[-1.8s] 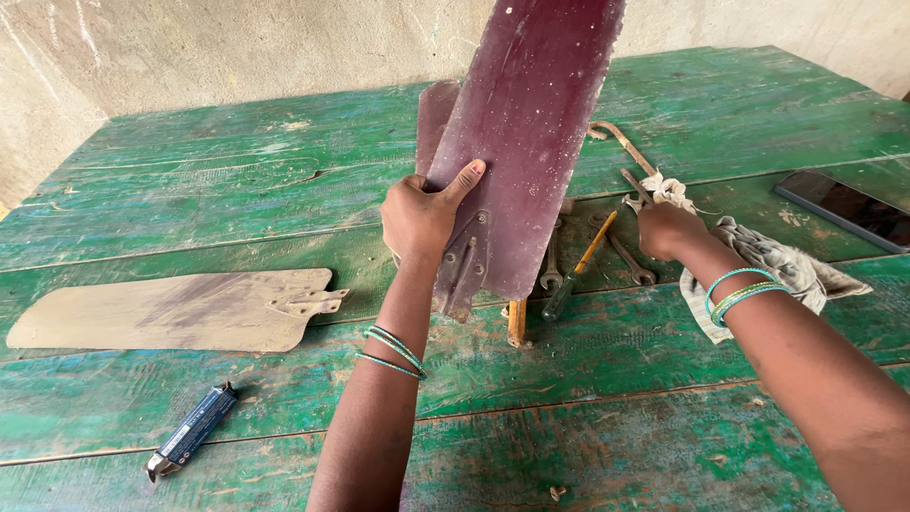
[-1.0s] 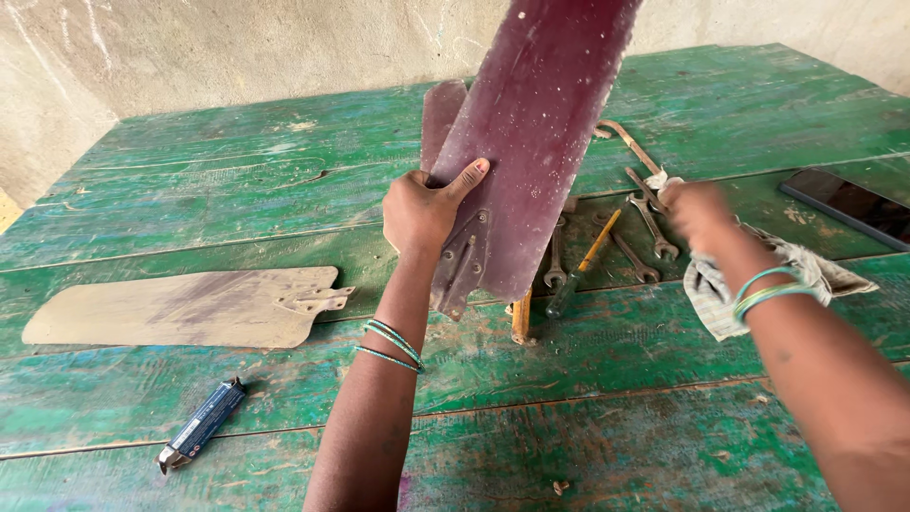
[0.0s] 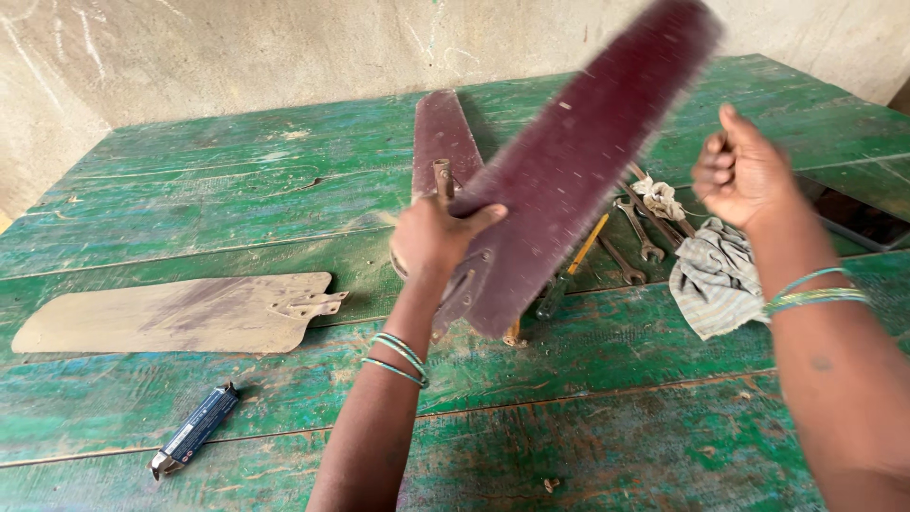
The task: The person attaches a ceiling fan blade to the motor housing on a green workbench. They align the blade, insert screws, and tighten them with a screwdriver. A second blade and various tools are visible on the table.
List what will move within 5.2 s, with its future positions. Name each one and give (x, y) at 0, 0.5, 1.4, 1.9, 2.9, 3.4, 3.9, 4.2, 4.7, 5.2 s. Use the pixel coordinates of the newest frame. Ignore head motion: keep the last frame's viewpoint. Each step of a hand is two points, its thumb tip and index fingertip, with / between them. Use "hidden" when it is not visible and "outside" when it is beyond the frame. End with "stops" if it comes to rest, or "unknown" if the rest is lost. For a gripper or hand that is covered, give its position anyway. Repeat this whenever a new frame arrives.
maroon fan blade with metal bracket: (579, 164) (681, 312) (666, 284) (662, 287) (681, 293) (681, 287) (626, 281) (621, 285) (620, 291) (671, 279)
left hand: (506, 217)/(446, 222) (597, 286)/(548, 268) (514, 287)/(504, 249) (511, 281)/(507, 253) (506, 278)/(508, 247) (506, 277)/(510, 249) (507, 274)/(508, 254) (504, 277)/(508, 257) (509, 269)/(507, 258) (512, 267)/(513, 254)
right hand: (740, 113)/(727, 143) (593, 269)/(648, 260) (620, 238)/(671, 243) (613, 232)/(652, 234) (556, 367)/(532, 352) (551, 356)/(547, 349) (514, 233)/(507, 225) (519, 246)/(514, 238) (517, 226)/(517, 218) (546, 348)/(535, 352)

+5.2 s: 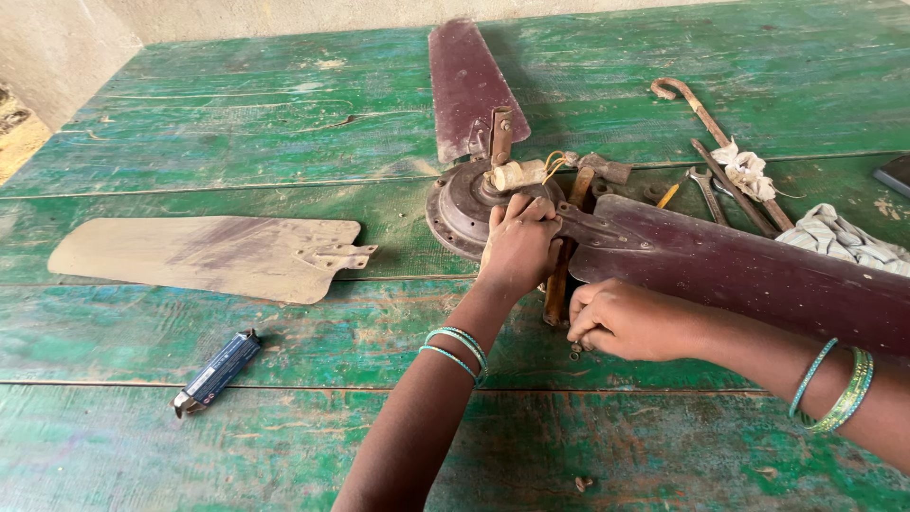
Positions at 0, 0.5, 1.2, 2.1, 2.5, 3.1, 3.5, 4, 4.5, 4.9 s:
maroon fan blade with metal bracket: (746, 277) (756, 279) (773, 273) (773, 273) (773, 273) (773, 273) (773, 273) (703, 291) (683, 280) (679, 281)
small metal screw: hidden hidden (610, 300) (620, 298) (617, 299) (612, 275) (609, 275) (588, 221) (568, 201) (567, 208)
left hand: (558, 245)/(559, 230) (555, 249)/(560, 218) (559, 261)/(553, 261) (571, 352)/(562, 345) (592, 336)/(568, 328) (600, 281)/(603, 282) (595, 282)/(603, 279) (564, 232)/(572, 230) (551, 249)/(556, 216) (541, 249)/(558, 211)
right hand: (587, 338)/(574, 341) (591, 345)/(585, 335) (620, 298)/(626, 291) (631, 304)/(617, 292) (635, 301)/(618, 291) (625, 284)/(615, 268) (619, 284)/(606, 270) (597, 216)/(590, 209) (572, 207)/(569, 201) (571, 214)/(564, 207)

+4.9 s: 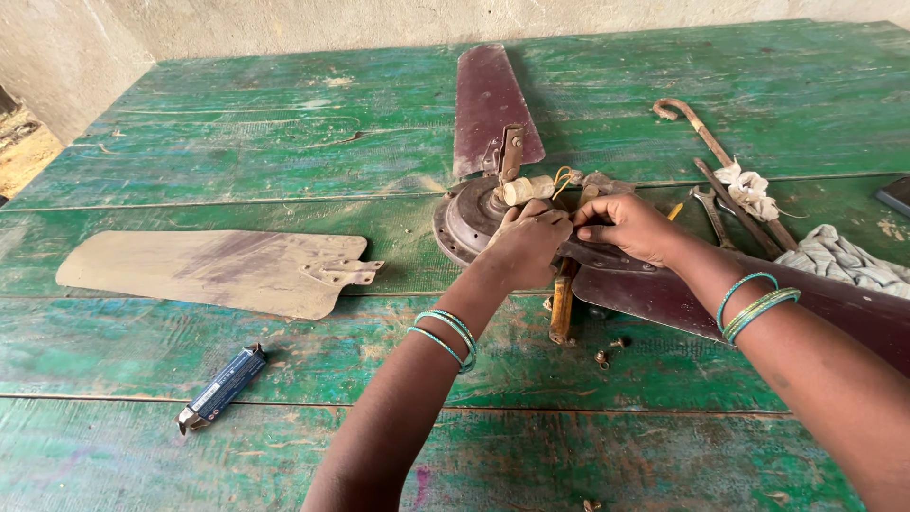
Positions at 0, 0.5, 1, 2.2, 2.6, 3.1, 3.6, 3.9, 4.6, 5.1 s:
round fan motor housing with one attached blade: (496, 218) (495, 220) (498, 220) (504, 227) stops
small metal screw: (574, 229) (569, 239) (563, 246) (562, 240) (558, 252) (556, 251) (559, 255) (559, 251) (565, 245) (567, 244)
left hand: (549, 270)/(566, 233) (550, 270)/(558, 247) (556, 262)/(554, 249) (586, 310)/(577, 288) (649, 322)/(654, 288) (641, 322)/(649, 288) (514, 216)/(473, 166) (549, 259)/(486, 188) (557, 255)/(483, 191) (567, 247)/(484, 195)
right hand: (578, 235)/(572, 228) (579, 246)/(572, 235) (569, 255)/(564, 243) (570, 252)/(560, 242) (562, 255)/(561, 248) (563, 255)/(562, 247) (564, 261)/(564, 248) (562, 259)/(562, 249) (572, 247)/(563, 236) (575, 241)/(572, 237)

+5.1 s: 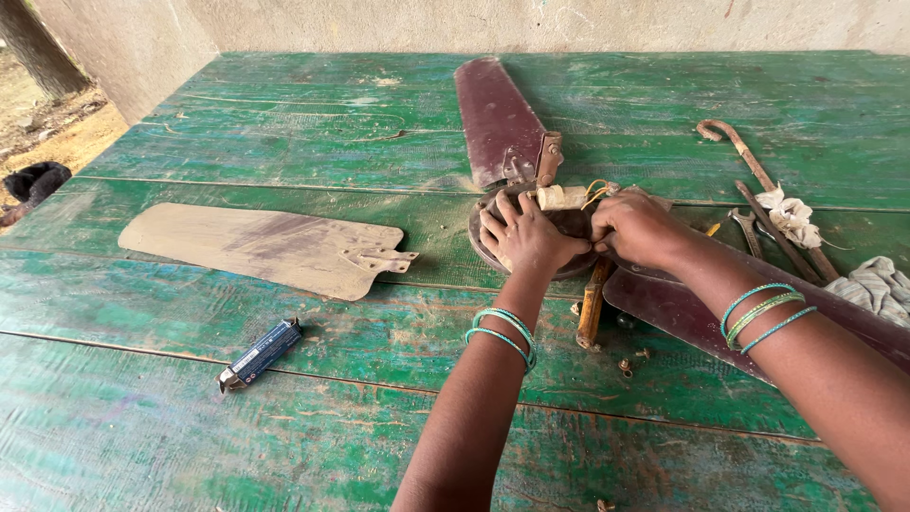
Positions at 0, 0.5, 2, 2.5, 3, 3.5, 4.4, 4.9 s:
maroon fan blade with metal bracket: (708, 321) (709, 319) (718, 315) (794, 287) (841, 272) (843, 264) (847, 261) (850, 262)
left hand: (597, 249)/(518, 192) (588, 247)/(524, 195) (655, 341)/(656, 303) (706, 313)/(706, 308) (701, 297)/(703, 288) (709, 301)/(704, 295) (708, 289)/(703, 282) (714, 290)/(706, 284)

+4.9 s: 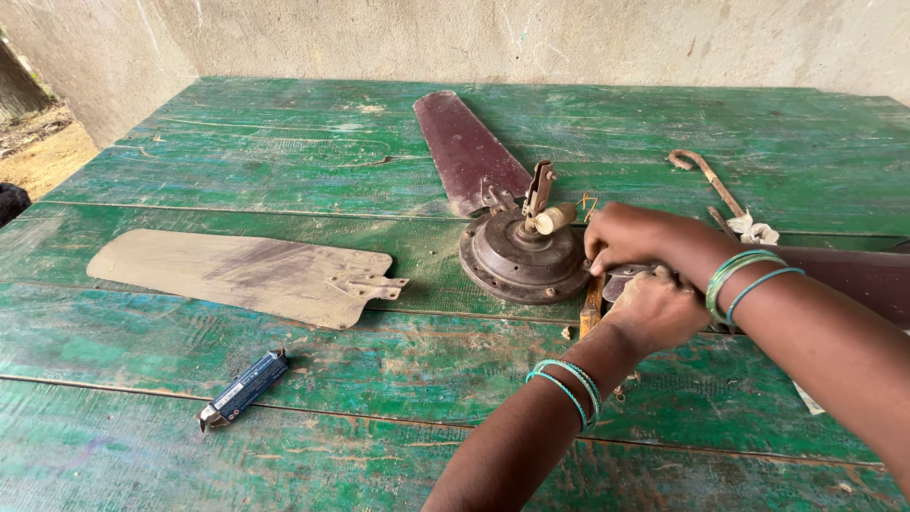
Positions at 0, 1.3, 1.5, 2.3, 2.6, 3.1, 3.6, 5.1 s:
maroon fan blade with metal bracket: (822, 282) (823, 297) (826, 305) (717, 358) (707, 359) (707, 366) (702, 368) (723, 364)
small metal screw: (589, 267) (581, 274) (577, 275) (565, 277) (564, 280) (564, 280) (557, 279) (563, 285)
left hand: (696, 309)/(689, 304) (683, 317)/(681, 304) (681, 319)/(680, 306) (649, 345)/(648, 335) (647, 346)/(647, 337) (648, 348)/(651, 334) (647, 344)/(648, 332) (657, 348)/(649, 335)
right hand: (598, 273)/(592, 258) (595, 281)/(577, 271) (595, 295)/(582, 264) (582, 293)/(568, 279) (570, 280)/(568, 273) (565, 278)/(567, 273) (558, 273)/(572, 273) (571, 283)/(572, 281)

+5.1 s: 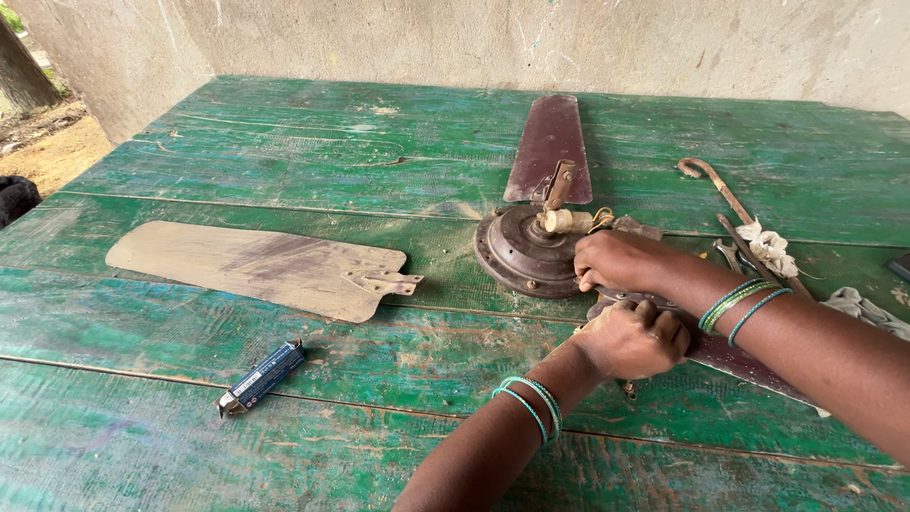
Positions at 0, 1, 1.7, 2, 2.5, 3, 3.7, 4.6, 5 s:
maroon fan blade with metal bracket: (739, 361) (739, 362) (743, 361) (750, 359) (753, 361) (759, 356) (804, 354) (785, 343) (776, 341)
screwdriver with green handle and yellow shaft: (702, 256) (702, 256) (702, 256) hidden hidden hidden (692, 271) (679, 125) (655, 143)
right hand: (587, 282)/(588, 280) (592, 280)/(592, 280) (585, 276)/(593, 275) (587, 278)/(590, 282) (598, 277)/(591, 276) (601, 266)/(609, 260) (692, 279)/(680, 278) (651, 167)/(648, 163) (628, 188)/(629, 182)

